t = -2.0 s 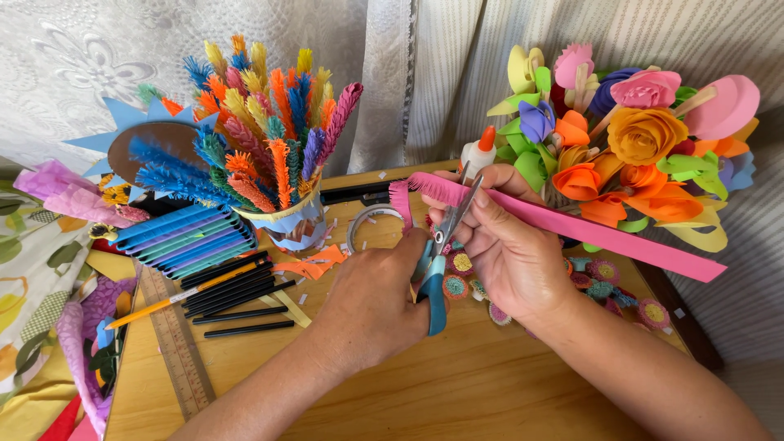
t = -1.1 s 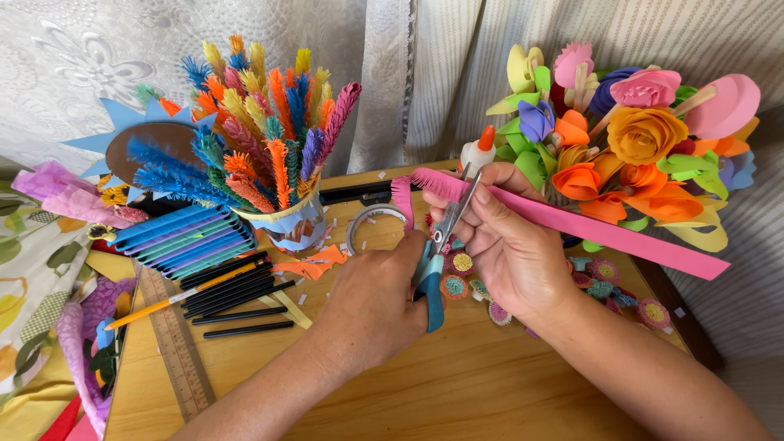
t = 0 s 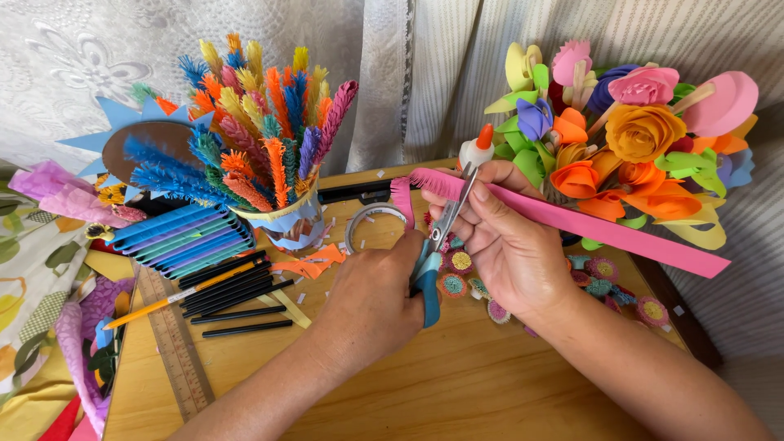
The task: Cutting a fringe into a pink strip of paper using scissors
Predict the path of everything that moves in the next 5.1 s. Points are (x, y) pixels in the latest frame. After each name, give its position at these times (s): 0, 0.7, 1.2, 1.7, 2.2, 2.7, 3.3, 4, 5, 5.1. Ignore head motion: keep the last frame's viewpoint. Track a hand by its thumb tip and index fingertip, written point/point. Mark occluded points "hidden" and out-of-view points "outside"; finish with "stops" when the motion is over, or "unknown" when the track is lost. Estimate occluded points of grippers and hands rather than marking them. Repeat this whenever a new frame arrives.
pink paper strip: (560, 218) (559, 210) (551, 211) (549, 214) (547, 214) (544, 214) (541, 215) stops
left hand: (416, 292)/(413, 264) (423, 297)/(417, 259) (433, 296)/(423, 251) (434, 293)/(418, 262) (438, 293)/(420, 259) (425, 293)/(415, 264) (431, 293)/(420, 260) (427, 296)/(418, 259) (437, 294)/(422, 255) (432, 294)/(420, 250)
right hand: (475, 192)/(481, 191) (477, 194)/(480, 189) (477, 197)/(488, 191) (473, 200)/(482, 197) (468, 202)/(481, 206) stops

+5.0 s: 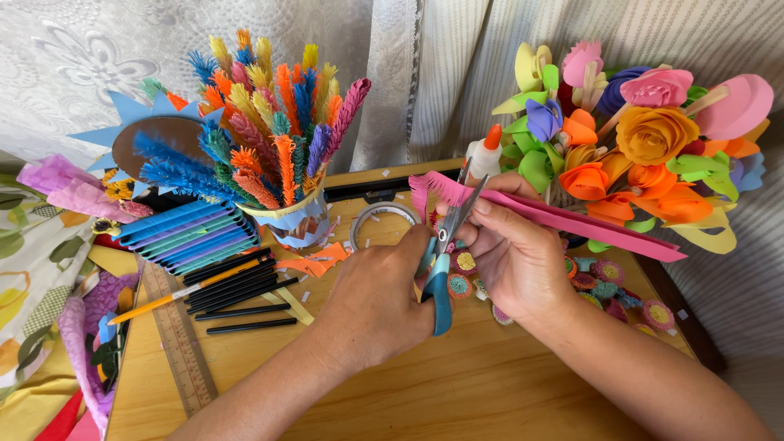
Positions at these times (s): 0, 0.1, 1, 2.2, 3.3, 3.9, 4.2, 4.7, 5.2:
pink paper strip: (548, 216) (547, 216) (560, 218) (547, 214) (550, 218) (563, 223) (562, 222) (560, 218) (554, 213)
left hand: (445, 294)/(429, 255) (440, 294)/(427, 249) (455, 295)/(429, 264) (457, 295)/(427, 265) (447, 296)/(429, 261) (452, 296)/(428, 268) (456, 294)/(432, 264) (456, 295)/(431, 268) (453, 298)/(431, 276)

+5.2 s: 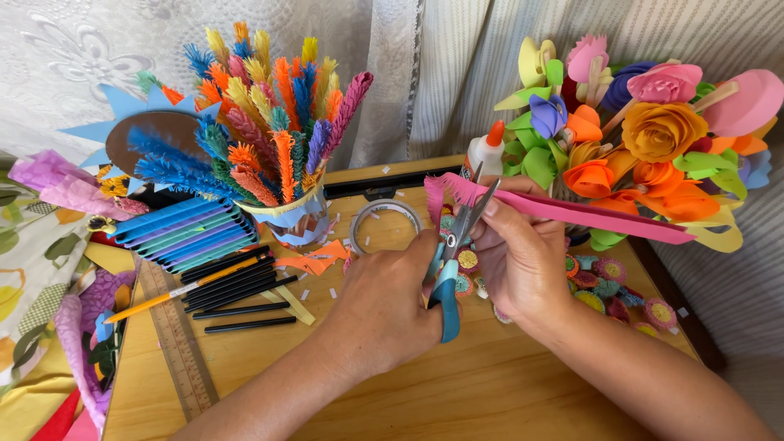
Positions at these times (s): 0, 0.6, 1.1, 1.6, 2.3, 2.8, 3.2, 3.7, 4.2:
right hand: (485, 202)/(491, 192) (486, 205)/(494, 199) (485, 202)/(496, 198) (486, 200)/(494, 197) (486, 200)/(496, 196) (486, 200)/(494, 195) (488, 199)/(495, 192) (485, 203)/(491, 199) (476, 211)/(479, 203)

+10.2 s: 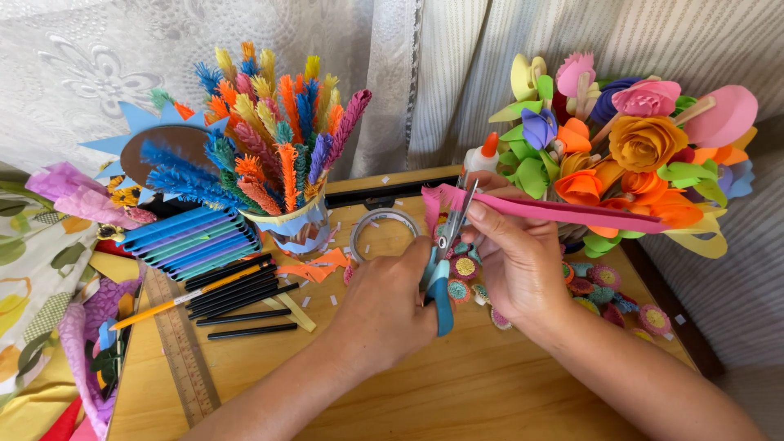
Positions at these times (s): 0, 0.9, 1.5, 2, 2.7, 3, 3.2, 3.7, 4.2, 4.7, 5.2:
left hand: (442, 300)/(426, 276) (460, 298)/(444, 277) (460, 297)/(433, 283) (452, 306)/(434, 287) (461, 297)/(431, 285) (452, 303)/(438, 277) (459, 297)/(429, 287) (461, 299)/(434, 286) (459, 299)/(432, 286) (458, 299)/(433, 283) (440, 307)/(435, 282)
right hand: (472, 211)/(478, 202) (472, 210)/(475, 200) (473, 209)/(478, 200) (473, 213)/(480, 207) (475, 210)/(482, 204) (473, 214)/(479, 203) (475, 211)/(480, 202) (473, 211)/(482, 198) (472, 211)/(476, 195) (471, 209)/(469, 189) (473, 212)/(475, 199)

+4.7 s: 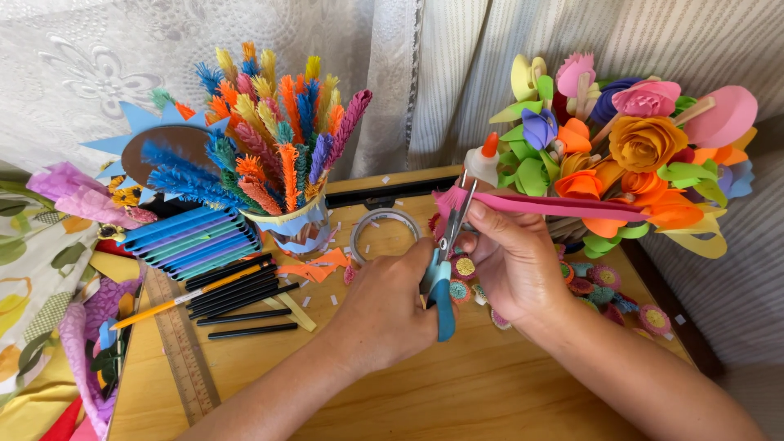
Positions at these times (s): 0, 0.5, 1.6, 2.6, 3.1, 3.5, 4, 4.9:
left hand: (459, 299)/(434, 283) (441, 307)/(436, 282) (461, 298)/(433, 287) (458, 301)/(433, 288) (461, 304)/(432, 288) (436, 297)/(443, 265) (433, 299)/(440, 274) (434, 296)/(426, 272)

